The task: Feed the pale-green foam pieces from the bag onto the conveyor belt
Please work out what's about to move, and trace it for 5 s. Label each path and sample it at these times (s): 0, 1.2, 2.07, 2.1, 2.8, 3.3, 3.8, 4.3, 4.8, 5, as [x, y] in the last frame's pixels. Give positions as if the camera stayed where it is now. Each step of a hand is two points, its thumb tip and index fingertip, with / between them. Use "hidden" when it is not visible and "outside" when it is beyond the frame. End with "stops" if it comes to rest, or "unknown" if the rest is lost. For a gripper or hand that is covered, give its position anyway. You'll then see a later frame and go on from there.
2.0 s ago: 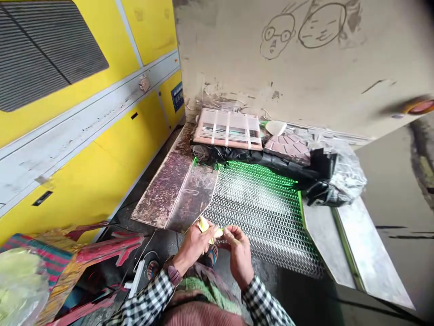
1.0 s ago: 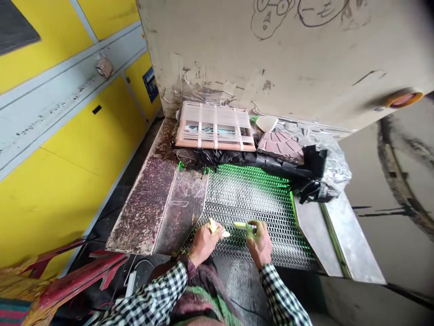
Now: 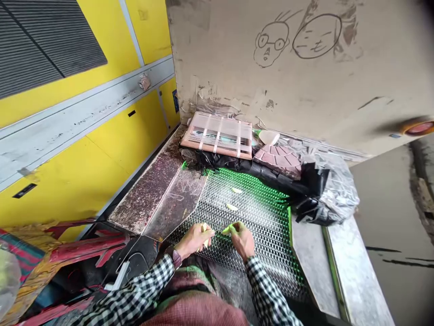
handful of pale-green foam pieces: [205, 235] [216, 238] [221, 239] [221, 238] [216, 238] [211, 235] [210, 235] [208, 236] [205, 235] [209, 238]
pale-green foam piece: [227, 230] [238, 185] hidden hidden hidden hidden hidden hidden hidden hidden
pale-green foam piece: hidden [222, 235] [236, 204] [236, 204] [236, 204] hidden hidden hidden hidden hidden
pale-green foam piece: hidden hidden hidden hidden [225, 235] [233, 225] [233, 225] [233, 225] [233, 225] hidden
pale-green foam piece: hidden hidden hidden hidden hidden hidden hidden [225, 237] [230, 211] [230, 211]
left hand: [217, 230]/[213, 237] [225, 240]/[222, 245] [228, 248]/[229, 235] [229, 246]/[229, 235] [223, 234]/[222, 243] [213, 225]/[213, 220] [211, 224]/[209, 220] [208, 225]/[207, 222] [211, 225]/[209, 225] [221, 231]/[219, 230]
right hand: [231, 222]/[231, 228] [227, 233]/[228, 239] [226, 239]/[225, 241] [227, 237]/[226, 241] [231, 231]/[230, 235] [222, 243]/[220, 239] [222, 241]/[221, 241] [232, 239]/[232, 237] [235, 239]/[232, 240] [229, 242]/[227, 233]

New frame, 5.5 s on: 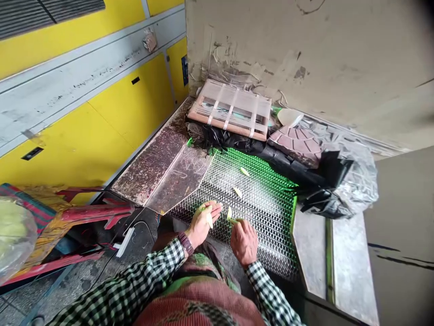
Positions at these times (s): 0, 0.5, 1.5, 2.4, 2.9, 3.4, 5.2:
clear plastic bag of foam pieces: [15, 235] [15, 235] [15, 235] [15, 235] [15, 235] [15, 235] outside
handful of pale-green foam pieces: [207, 215] [214, 213] [206, 203] [189, 211] hidden hidden hidden
left hand: [214, 206]/[215, 202] [221, 205]/[225, 199] [212, 203]/[214, 199] [195, 209]/[198, 206] unknown
right hand: [234, 226]/[230, 223] [220, 222]/[218, 217] [230, 214]/[229, 218] [244, 207]/[244, 205] unknown

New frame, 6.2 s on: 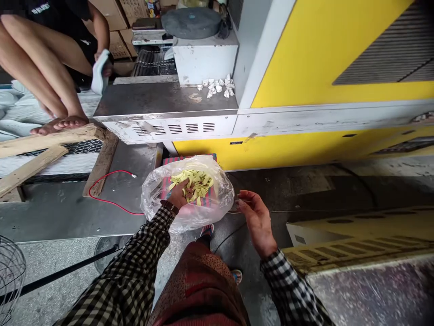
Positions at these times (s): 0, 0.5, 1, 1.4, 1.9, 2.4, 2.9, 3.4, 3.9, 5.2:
clear plastic bag of foam pieces: [188, 192] outside stops
handful of pale-green foam pieces: [184, 188] [266, 269] outside outside outside outside outside outside outside outside
left hand: [191, 179]/[190, 182] [277, 256]/[272, 260] outside outside outside outside outside outside outside outside
right hand: [240, 200]/[241, 195] [330, 306]/[312, 282] outside outside outside outside outside outside outside outside

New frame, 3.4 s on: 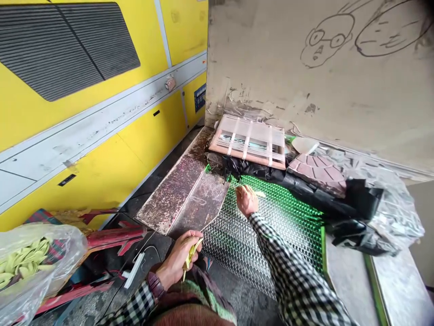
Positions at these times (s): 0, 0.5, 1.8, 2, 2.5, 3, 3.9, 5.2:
handful of pale-green foam pieces: [191, 254] [216, 257] [219, 259] [219, 261] [209, 263] [209, 264] [217, 243] [221, 241]
pale-green foam piece: hidden hidden hidden hidden [232, 245] [244, 220] [254, 189] hidden
left hand: [202, 237]/[201, 236] [228, 246]/[223, 241] [232, 245]/[234, 246] [231, 245]/[226, 251] [225, 245]/[218, 249] [222, 246]/[220, 249] [220, 231]/[219, 227] [220, 229]/[223, 225]
right hand: [236, 192]/[234, 194] [244, 243]/[242, 239] [231, 250]/[231, 253] [230, 251]/[232, 254] [240, 242]/[240, 244] [241, 231]/[240, 229] [232, 250]/[231, 252] [236, 255]/[235, 260]

